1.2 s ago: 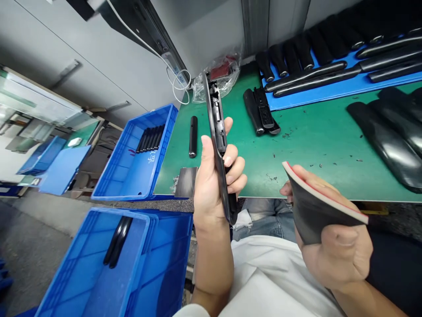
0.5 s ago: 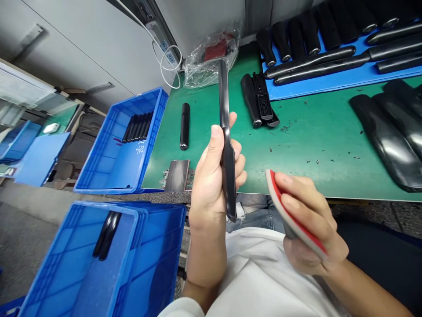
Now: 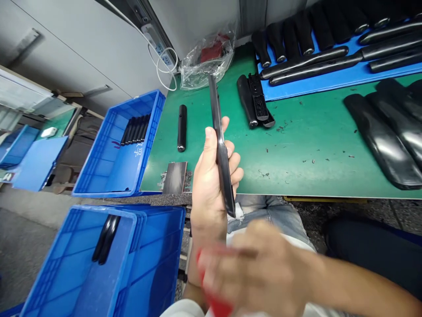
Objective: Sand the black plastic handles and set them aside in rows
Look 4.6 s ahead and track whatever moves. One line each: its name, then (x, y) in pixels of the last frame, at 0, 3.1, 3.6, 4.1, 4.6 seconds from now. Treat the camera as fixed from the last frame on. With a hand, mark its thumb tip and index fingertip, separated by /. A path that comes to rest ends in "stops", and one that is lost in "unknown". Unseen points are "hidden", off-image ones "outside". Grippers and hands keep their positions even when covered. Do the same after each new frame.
red and grey sanding pad: (214, 284) (280, 146) (317, 154) stops
black plastic handle: (221, 147) (124, 143) hidden hidden hidden
black plastic handle: (247, 101) (247, 101) (247, 101) (247, 101) (235, 108)
black plastic handle: (258, 98) (258, 98) (259, 96) (262, 95) (344, 111)
left hand: (210, 126)/(229, 120) (139, 140)/(136, 133) unknown
right hand: (220, 285)/(208, 261) (285, 160)/(288, 143) (256, 108)/(266, 97) (266, 101)/(265, 108) (365, 133)/(319, 124)

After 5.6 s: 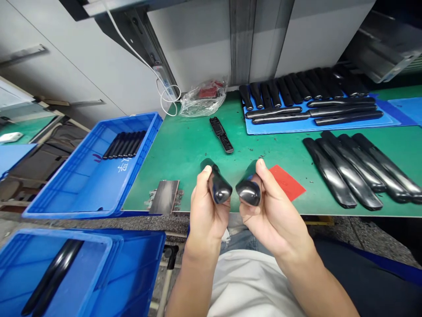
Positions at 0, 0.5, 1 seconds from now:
black plastic handle: (217, 182) (209, 168) (210, 169)
black plastic handle: (251, 185) (268, 197) (268, 194)
left hand: (210, 164)/(214, 172) (220, 167)/(211, 159) (213, 170)/(204, 163)
right hand: (254, 156)/(262, 183) (261, 173)/(267, 195) (271, 178)/(269, 200)

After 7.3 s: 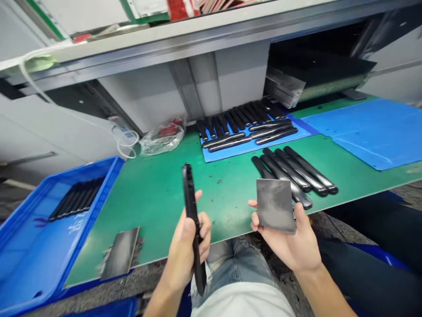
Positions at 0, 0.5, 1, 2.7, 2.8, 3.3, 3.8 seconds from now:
red and grey sanding pad: (276, 205) (250, 191) (226, 177) outside (185, 296) (207, 235) (218, 227)
black plastic handle: (193, 227) (185, 253) (158, 276) (148, 247) (134, 232) (146, 239) (159, 247)
left hand: (193, 211)/(199, 192) (190, 214)/(206, 211) (151, 263)/(186, 226) (150, 218)/(155, 211) (123, 217)/(133, 211) unknown

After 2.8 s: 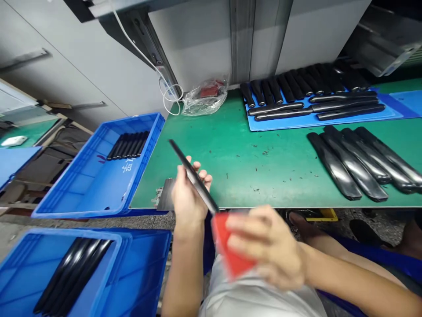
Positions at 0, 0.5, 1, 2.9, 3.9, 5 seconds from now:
red and grey sanding pad: (234, 244) (273, 201) (287, 198) (267, 225) (260, 285) outside
black plastic handle: (194, 179) (207, 187) (222, 197) (213, 205) (215, 182) (215, 148)
right hand: (257, 282)/(225, 252) (307, 186)/(266, 194) (327, 203)/(278, 173) (277, 204)/(255, 178) (253, 288)/(228, 304) outside

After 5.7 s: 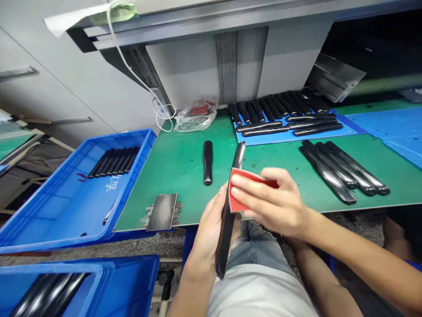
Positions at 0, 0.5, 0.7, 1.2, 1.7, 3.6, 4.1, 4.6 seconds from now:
red and grey sanding pad: (247, 190) (262, 148) (280, 186) (240, 190) (249, 152) hidden hidden hidden
black plastic handle: (229, 211) (236, 265) (214, 233) (228, 236) (230, 232) (215, 195) (216, 209) (152, 220)
left hand: (227, 186)/(238, 190) (213, 240)/(239, 236) (212, 205)/(229, 208) (234, 205)/(233, 186) (235, 207)/(235, 190) (188, 181)/(190, 191) (187, 181)/(185, 193) (177, 186)/(183, 188)
right hand: (237, 237)/(220, 236) (267, 155)/(256, 147) (293, 170)/(263, 168) (240, 229)/(228, 210) (253, 177)/(242, 161) unknown

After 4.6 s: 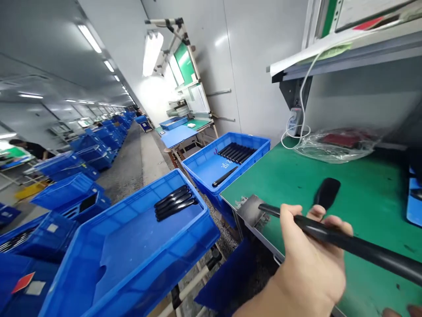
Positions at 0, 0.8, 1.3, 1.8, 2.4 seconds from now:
black plastic handle: (343, 240) (316, 247) (328, 247) (333, 227) (313, 188)
left hand: (304, 207)/(319, 217) (309, 221)/(322, 231) (324, 211)/(336, 217) (319, 207)/(344, 209) (336, 190)/(318, 176)
right hand: (342, 211)/(324, 198) outside outside/(387, 305) outside unknown

